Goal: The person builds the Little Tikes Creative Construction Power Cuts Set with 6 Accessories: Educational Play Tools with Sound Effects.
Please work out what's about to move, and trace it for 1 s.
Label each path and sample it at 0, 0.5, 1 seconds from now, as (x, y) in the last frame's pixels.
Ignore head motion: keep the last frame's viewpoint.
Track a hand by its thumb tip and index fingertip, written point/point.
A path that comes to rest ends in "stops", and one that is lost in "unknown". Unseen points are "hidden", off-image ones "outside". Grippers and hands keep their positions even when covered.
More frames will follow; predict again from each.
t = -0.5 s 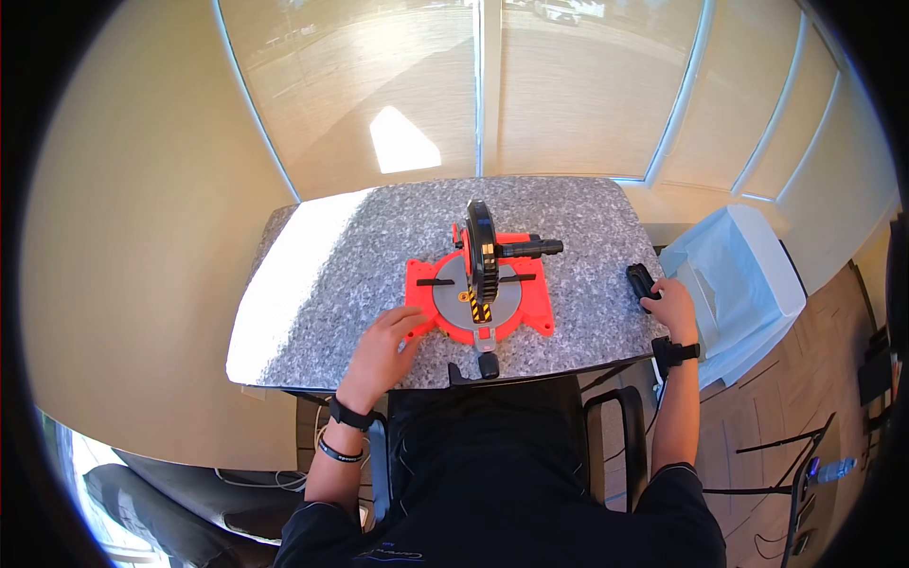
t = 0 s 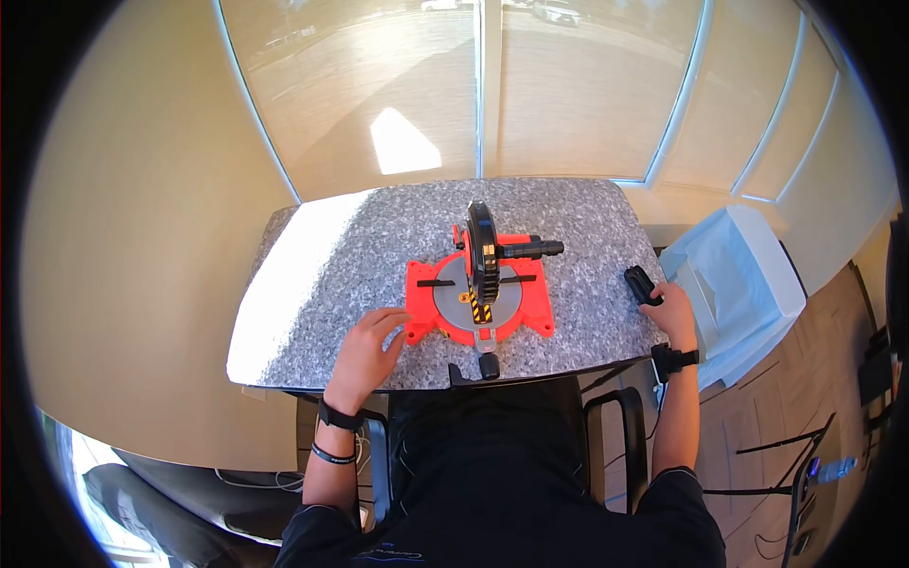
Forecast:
black plastic toy battery pack: (642, 287) (623, 294) (560, 318)
left hand: (401, 333)/(408, 315) (398, 329)/(403, 313) (433, 339)/(434, 312)
right hand: (643, 306)/(656, 295) (638, 314)/(643, 297) (592, 339)/(593, 316)

